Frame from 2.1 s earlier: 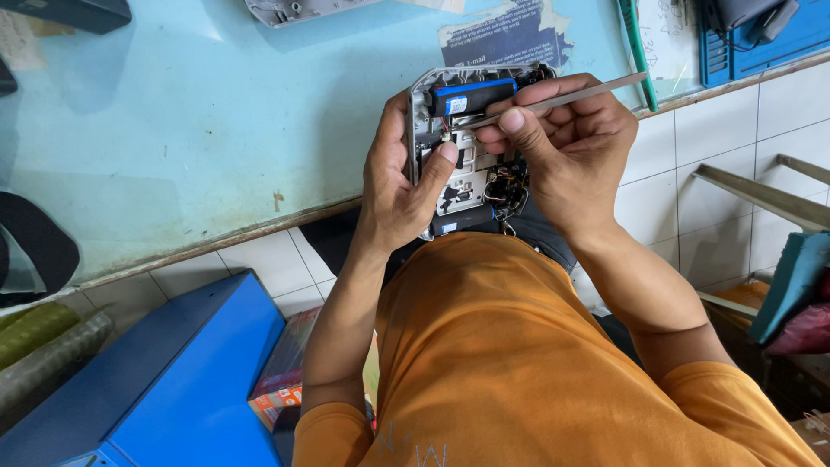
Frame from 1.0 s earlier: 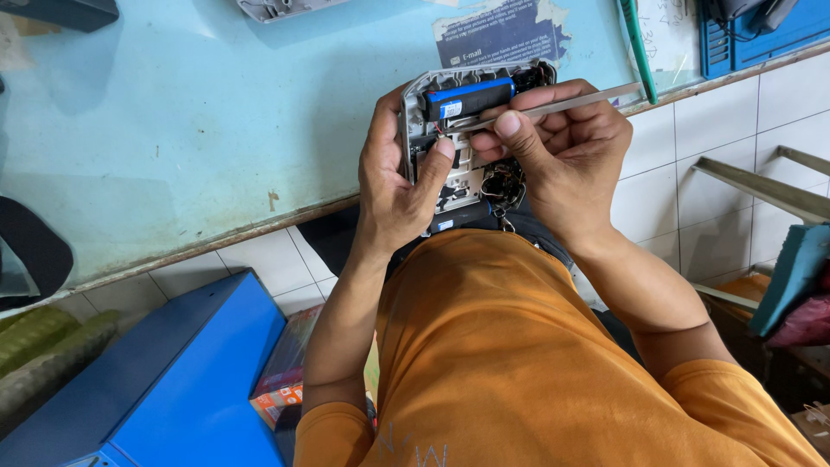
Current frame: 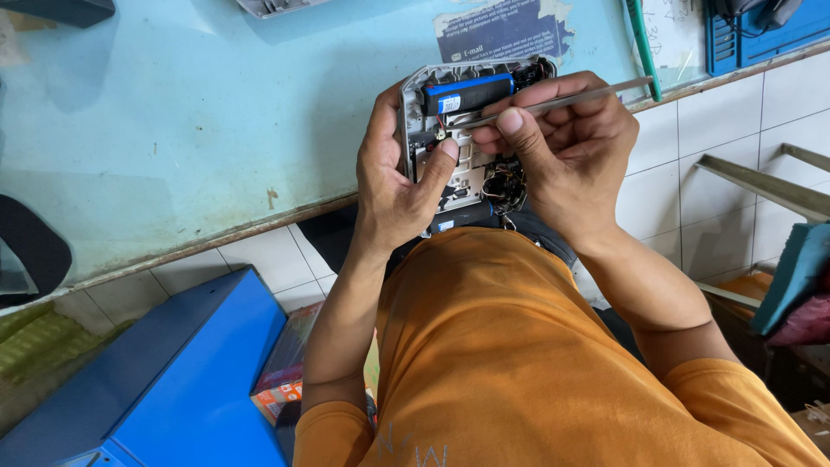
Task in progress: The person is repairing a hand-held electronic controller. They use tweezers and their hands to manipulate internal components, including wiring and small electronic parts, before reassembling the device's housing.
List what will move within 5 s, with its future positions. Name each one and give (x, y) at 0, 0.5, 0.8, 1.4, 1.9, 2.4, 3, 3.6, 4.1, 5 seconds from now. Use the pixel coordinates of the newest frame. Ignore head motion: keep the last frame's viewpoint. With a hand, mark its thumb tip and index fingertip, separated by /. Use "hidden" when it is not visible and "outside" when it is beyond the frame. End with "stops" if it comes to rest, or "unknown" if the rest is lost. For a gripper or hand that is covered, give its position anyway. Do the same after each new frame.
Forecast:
metal tweezers: (552, 104) (552, 105) (547, 121) (534, 101) (546, 121) (530, 155) (542, 111) (543, 117) (544, 131) (552, 132)
right hand: (511, 110)/(525, 99) (513, 110)/(527, 96) (506, 120)/(525, 111) (504, 102)/(513, 94) (510, 117)/(529, 115) (486, 139)/(514, 133) (504, 110)/(518, 104) (508, 114)/(521, 108) (501, 126)/(520, 127) (511, 129)/(528, 119)

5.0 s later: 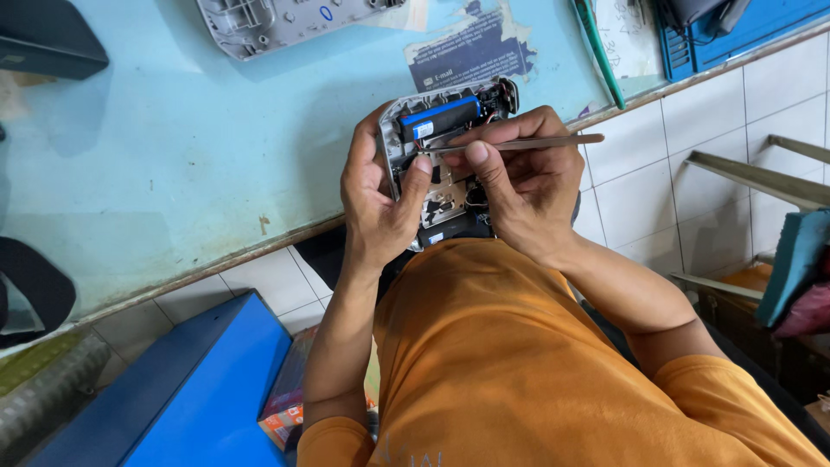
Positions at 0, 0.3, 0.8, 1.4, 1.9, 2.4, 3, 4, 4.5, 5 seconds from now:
gray handheld controller: (449, 161) (439, 159) (429, 137) (427, 149) (434, 156) (435, 155) (431, 155) (410, 133) (401, 110) (409, 104)
metal tweezers: (516, 144) (519, 139) (506, 123) (491, 104) (495, 115) (501, 114) (493, 124) (567, 138) (538, 129) (531, 56)
left hand: (424, 155)/(401, 103) (422, 150)/(403, 105) (417, 135)/(400, 98) (406, 139)/(388, 96) (411, 149)/(389, 90) (414, 154)/(399, 93) (410, 153)/(394, 96) (381, 151)/(337, 98) (386, 164)/(292, 127) (382, 171)/(367, 134)
right hand: (478, 144)/(494, 134) (470, 142)/(475, 142) (477, 133)/(476, 132) (465, 114)/(469, 105) (466, 117)/(476, 111) (464, 120)/(478, 113) (459, 130)/(473, 118) (534, 139)/(549, 127) (526, 137)/(534, 128) (496, 74)/(507, 62)

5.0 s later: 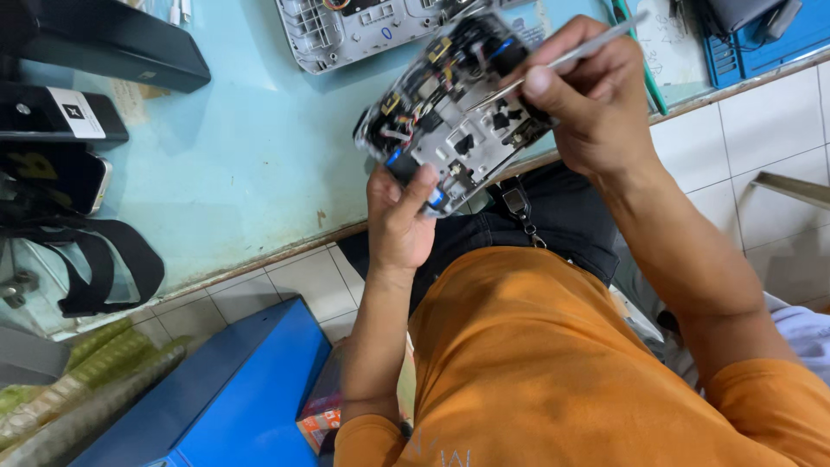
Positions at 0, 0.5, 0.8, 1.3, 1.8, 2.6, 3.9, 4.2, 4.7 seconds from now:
gray handheld controller: (454, 110) (401, 125) (401, 123) (399, 121) (401, 123) (397, 119) stops
metal tweezers: (565, 58) (539, 164) (526, 168) (520, 164) (519, 154) (521, 168) (518, 165) (517, 172) (522, 179)
right hand: (532, 76)/(544, 67) (516, 168)/(529, 160) (503, 167)/(513, 158) (498, 165)/(505, 159) (496, 156)/(502, 153) (495, 168)/(505, 161) (496, 166)/(511, 160) (491, 170)/(512, 166) (494, 177)/(512, 170)

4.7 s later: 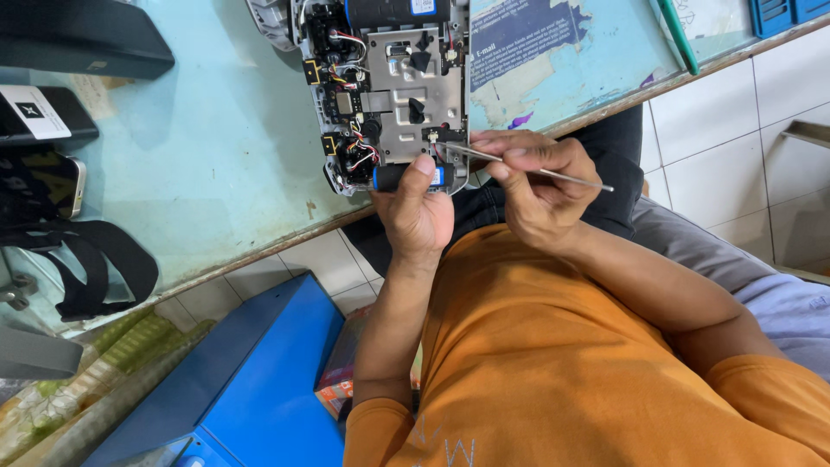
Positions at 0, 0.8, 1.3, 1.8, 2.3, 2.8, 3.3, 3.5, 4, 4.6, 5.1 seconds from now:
gray handheld controller: (385, 88) (395, 88) (396, 84) (404, 86) (403, 85) (404, 85) (405, 87) (407, 84) (413, 86) (476, 103) (477, 114)
metal tweezers: (529, 167) (523, 174) (526, 183) (513, 198) (516, 195) (515, 197) (525, 191) (523, 192) (553, 192) (625, 37) (639, 50)
left hand: (425, 163)/(400, 128) (424, 165)/(400, 127) (425, 161)/(396, 127) (439, 163)/(407, 125) (435, 164)/(405, 125) (436, 163)/(406, 124) (437, 162)/(408, 124) (437, 162)/(407, 124) (438, 165)/(408, 126) (462, 191)/(415, 127) (459, 197)/(396, 133)
right hand: (497, 165)/(518, 156) (487, 174)/(514, 168) (490, 179)/(513, 170) (470, 179)/(500, 181) (479, 176)/(502, 180) (485, 171)/(503, 179) (486, 170)/(511, 174) (486, 169)/(512, 174) (526, 212)/(528, 182) (570, 80)/(564, 87) (582, 97)/(570, 102)

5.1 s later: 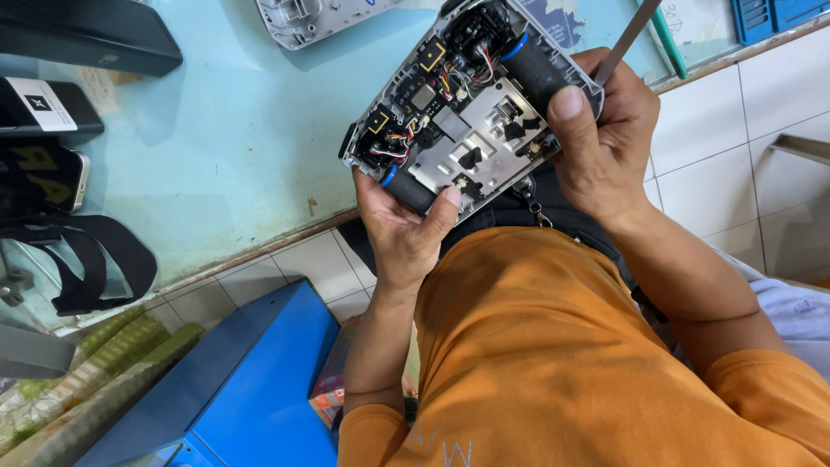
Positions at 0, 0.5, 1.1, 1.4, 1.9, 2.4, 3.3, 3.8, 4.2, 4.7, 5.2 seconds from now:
gray handheld controller: (469, 114) (470, 118) (431, 117) (425, 126) (420, 134) (426, 163) (457, 131) (419, 115) (427, 122) (433, 125) (414, 118)
metal tweezers: (615, 54) (618, 58) (577, 103) (575, 120) (571, 108) (609, 21) (583, 46) (487, 192) (483, 193) (483, 203) (661, 106)
left hand: (453, 193)/(394, 133) (455, 196)/(396, 136) (406, 189)/(354, 122) (405, 187)/(358, 135) (399, 191)/(345, 131) (400, 208)/(361, 147) (418, 193)/(422, 147) (416, 209)/(388, 149) (437, 222)/(408, 163) (447, 231)/(432, 172) (371, 202)/(367, 145)
right hand: (565, 96)/(555, 105) (567, 104)/(556, 109) (533, 132)/(527, 106) (539, 150)/(521, 116) (534, 131)/(514, 125) (599, 46)/(538, 50) (545, 64)/(541, 103) (462, 184)/(461, 164) (462, 197)/(460, 173) (461, 207)/(464, 184) (557, 115)/(561, 96)

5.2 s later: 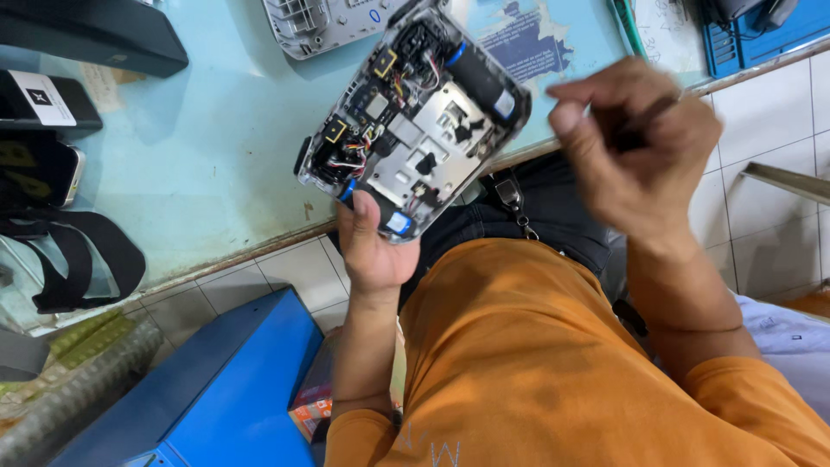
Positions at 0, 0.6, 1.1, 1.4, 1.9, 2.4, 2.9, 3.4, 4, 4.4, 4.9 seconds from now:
gray handheld controller: (412, 127) (485, 200) (481, 162) (489, 210) (388, 138) (417, 118) (479, 118) (467, 143) (472, 135) (497, 173) (500, 174)
metal tweezers: (642, 119) (555, 73) (575, 52) (494, 84) (551, 67) (544, 49) (544, 49) (544, 49) (544, 49) hidden hidden
left hand: (369, 206)/(366, 151) (455, 235)/(487, 229) (424, 202)/(406, 123) (423, 247)/(443, 166) (371, 188)/(362, 139) (409, 170)/(397, 129) (379, 192)/(304, 88) (390, 128)/(374, 97) (440, 171)/(445, 154) (467, 190)/(469, 165) (470, 188)/(472, 166)
right hand: (547, 125)/(551, 109) (552, 93)/(484, 90) (535, 108)/(490, 32) (483, 151)/(411, 107) (546, 86)/(548, 73) (540, 126)/(518, 57) (558, 80)/(558, 54) (531, 107)/(537, 82) (521, 98)/(572, 17) (450, 138)/(414, 48) (452, 133)/(418, 44)

